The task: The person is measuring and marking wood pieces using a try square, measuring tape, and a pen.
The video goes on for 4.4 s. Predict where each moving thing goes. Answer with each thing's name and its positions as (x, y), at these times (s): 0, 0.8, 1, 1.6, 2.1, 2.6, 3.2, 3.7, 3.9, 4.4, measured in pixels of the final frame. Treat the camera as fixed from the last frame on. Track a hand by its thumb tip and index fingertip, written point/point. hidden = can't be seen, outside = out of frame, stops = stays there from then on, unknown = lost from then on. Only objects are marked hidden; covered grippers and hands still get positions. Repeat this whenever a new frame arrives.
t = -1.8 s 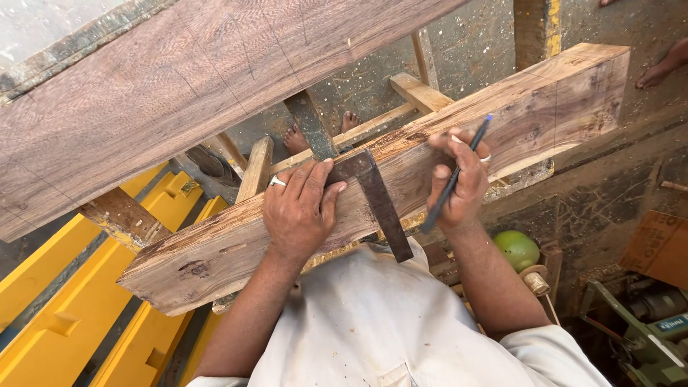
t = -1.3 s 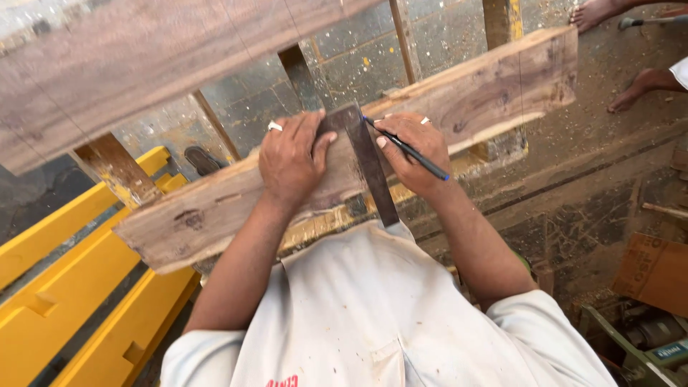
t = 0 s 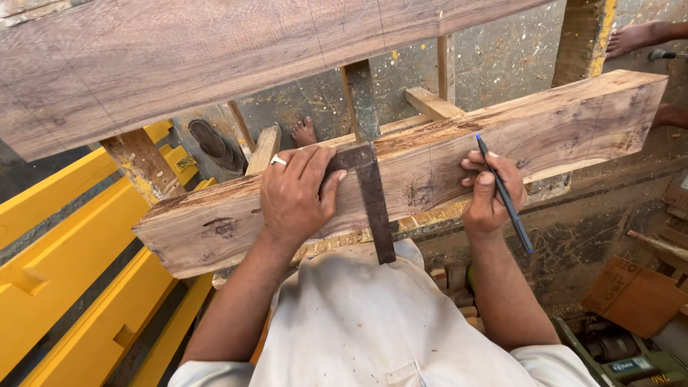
dark metal try square: (371, 185) (376, 188) (376, 190) (373, 189) (269, 249) (261, 264) (243, 215) (235, 213) (233, 215) (243, 212)
black pen with blue tip: (503, 193) (428, 200) (428, 227) (434, 274) (348, 271) (345, 175) (339, 186) (341, 186) stops
knotty wooden plank with pale rough edge: (403, 177) (407, 180) (403, 185) (398, 190) (379, 233) (373, 186) (363, 185) (363, 182) (363, 182) (357, 181)
left hand: (341, 174)/(328, 150) (345, 173)/(333, 149) (347, 174)/(333, 148) (344, 172)/(331, 147) (246, 217)/(245, 186) (291, 182)/(273, 141) (315, 176)/(280, 157) (309, 174)/(269, 156) (304, 172)/(265, 157) (304, 171)/(265, 162)
right hand: (487, 171)/(492, 153) (404, 179)/(406, 164) (402, 200)/(401, 187) (407, 261)/(406, 250) (332, 273)/(329, 260) (318, 179)/(332, 154) (315, 177)/(326, 167) (321, 178)/(330, 170) (323, 178)/(329, 169) (325, 181)/(321, 160)

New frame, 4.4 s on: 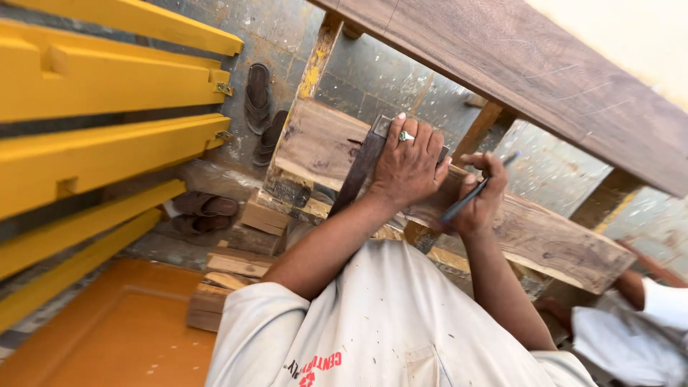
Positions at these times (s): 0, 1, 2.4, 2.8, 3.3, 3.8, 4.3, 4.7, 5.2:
dark metal try square: (365, 156) (366, 161) (349, 141) (331, 132) (330, 135) (343, 130) (332, 142) (341, 124) (338, 106)
black pen with blue tip: (477, 189) (375, 130) (479, 163) (479, 163) (479, 165) (416, 154) (342, 106) (368, 67) (514, 225)
knotty wooden plank with pale rough edge: (451, 196) (437, 200) (454, 201) (447, 200) (450, 201) (446, 175) stops
left hand: (446, 160)/(428, 134) (439, 147)/(428, 124) (427, 153)/(418, 122) (414, 143)/(403, 107) (412, 144)/(396, 119) (424, 125)/(407, 121) (400, 135)/(378, 119) (416, 132)/(405, 91) (416, 126)/(401, 105)
right hand: (467, 175)/(483, 159) (345, 161)/(350, 158) (460, 157)/(474, 141) (461, 158)/(473, 145) (461, 158)/(472, 142) (373, 146)/(371, 141) (326, 111)/(330, 108) (335, 102)/(344, 101) (498, 230)/(503, 223)

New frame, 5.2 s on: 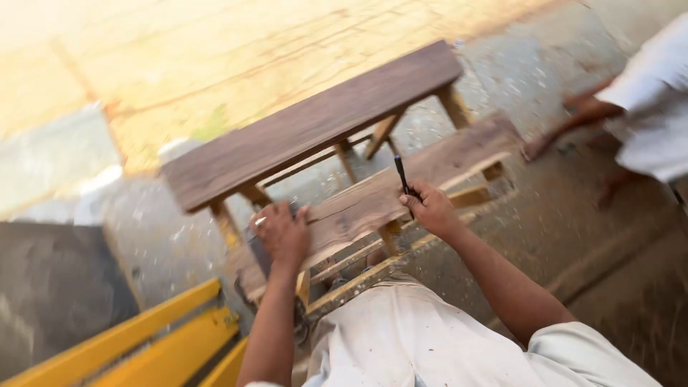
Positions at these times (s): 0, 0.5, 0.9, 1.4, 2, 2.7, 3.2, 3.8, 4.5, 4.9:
dark metal try square: (258, 245) (539, 265) outside outside outside hidden hidden hidden hidden hidden
black pen with blue tip: (404, 185) (530, 293) outside outside outside (657, 375) (572, 245) (544, 130) (529, 122) (532, 85)
knotty wooden plank with pale rough edge: (376, 201) (376, 201) (376, 201) (376, 201) (376, 201) (376, 201) (371, 191) (369, 210) (413, 237) (375, 187)
left hand: (304, 208)/(288, 209) (510, 235)/(501, 211) outside outside/(647, 384) (573, 342)/(560, 324) (506, 338)/(489, 328) (386, 230)/(363, 187) (382, 254)/(338, 217) (386, 297)/(355, 274) (308, 246)/(303, 224)
right hand: (401, 197)/(401, 191) (518, 292)/(521, 282) outside/(598, 385) outside outside (649, 370)/(638, 379) (566, 247)/(560, 252) (532, 136)/(532, 138) (519, 131)/(508, 131) (522, 87)/(509, 89)

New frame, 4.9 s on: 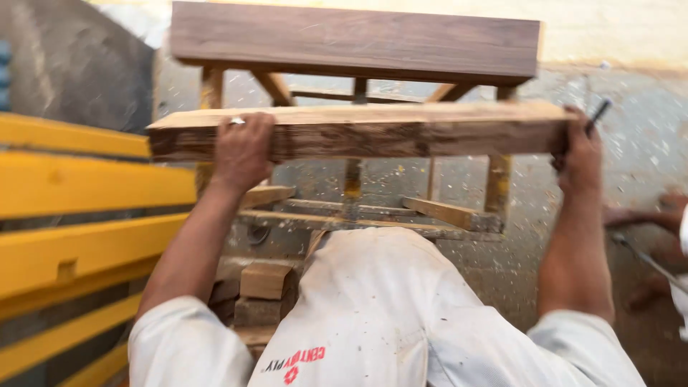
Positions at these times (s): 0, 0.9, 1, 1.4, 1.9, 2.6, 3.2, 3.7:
black pen with blue tip: (592, 120) (519, 222) (504, 270) (493, 333) outside outside outside outside
knotty wooden plank with pale rough edge: (360, 131) (351, 104) (348, 109) (357, 105) hidden hidden hidden hidden
left hand: (262, 144)/(265, 119) (353, 145)/(328, 103) (384, 158)/(365, 111) (405, 163)/(404, 116) (467, 263)/(484, 244) (480, 300)/(486, 286) (439, 330)/(443, 317) outside
right hand: (578, 114)/(567, 111) (508, 215)/(504, 215) (496, 263)/(493, 262) (487, 328)/(482, 329) outside outside outside outside

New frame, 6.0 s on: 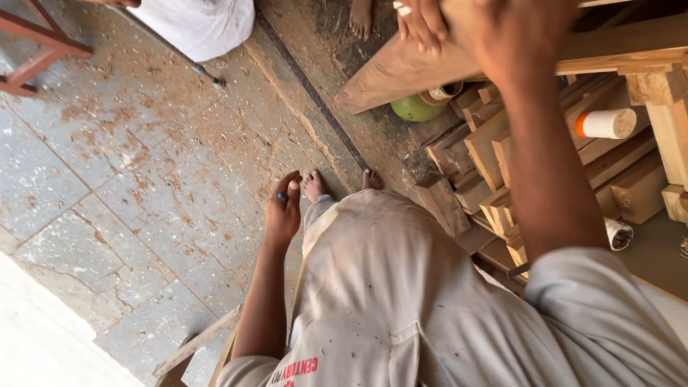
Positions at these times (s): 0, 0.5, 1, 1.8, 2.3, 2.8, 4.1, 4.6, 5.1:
black pen with blue tip: (283, 196) (266, 186) (274, 189) (262, 231) (289, 262) (272, 233) (234, 248) (244, 242) (262, 215)
reddish-brown wooden beam: hidden (463, 111) (456, 117) (442, 208) (454, 265) (511, 326) (538, 353) stops
left hand: (296, 181)/(296, 173) (281, 172)/(283, 165) (288, 177)/(290, 172) (267, 217)/(272, 210) (299, 257)/(300, 247) (283, 233)/(287, 228) (243, 246)/(240, 250) (262, 242)/(260, 237) (276, 216)/(273, 216)

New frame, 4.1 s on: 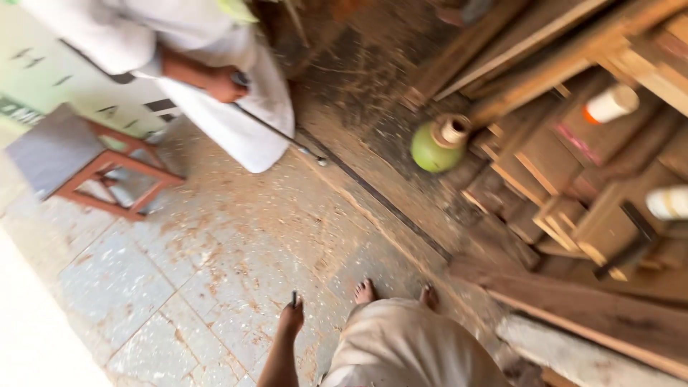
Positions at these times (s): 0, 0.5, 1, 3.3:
black pen with blue tip: (295, 301) (303, 291) (316, 262) (340, 274)
left hand: (302, 295)/(301, 304) (319, 289)/(317, 287) (328, 261)/(326, 265) (353, 268)/(351, 276)
right hand: (608, 175)/(635, 134) (521, 323)/(533, 305) (493, 384)/(506, 385) outside

